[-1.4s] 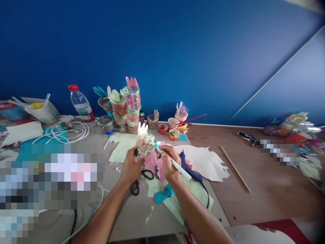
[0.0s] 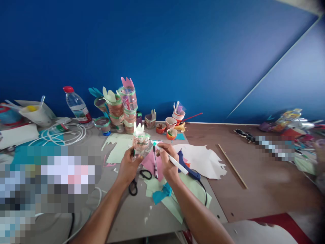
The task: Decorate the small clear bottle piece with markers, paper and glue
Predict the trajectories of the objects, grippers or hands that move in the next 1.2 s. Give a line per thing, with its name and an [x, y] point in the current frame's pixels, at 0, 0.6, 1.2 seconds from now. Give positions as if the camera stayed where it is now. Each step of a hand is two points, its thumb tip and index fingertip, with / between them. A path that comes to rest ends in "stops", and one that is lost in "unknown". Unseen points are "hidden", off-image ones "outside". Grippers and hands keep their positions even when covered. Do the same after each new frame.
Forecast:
right hand: [162, 149]/[158, 147] [160, 150]/[156, 147] [157, 154]/[152, 150]

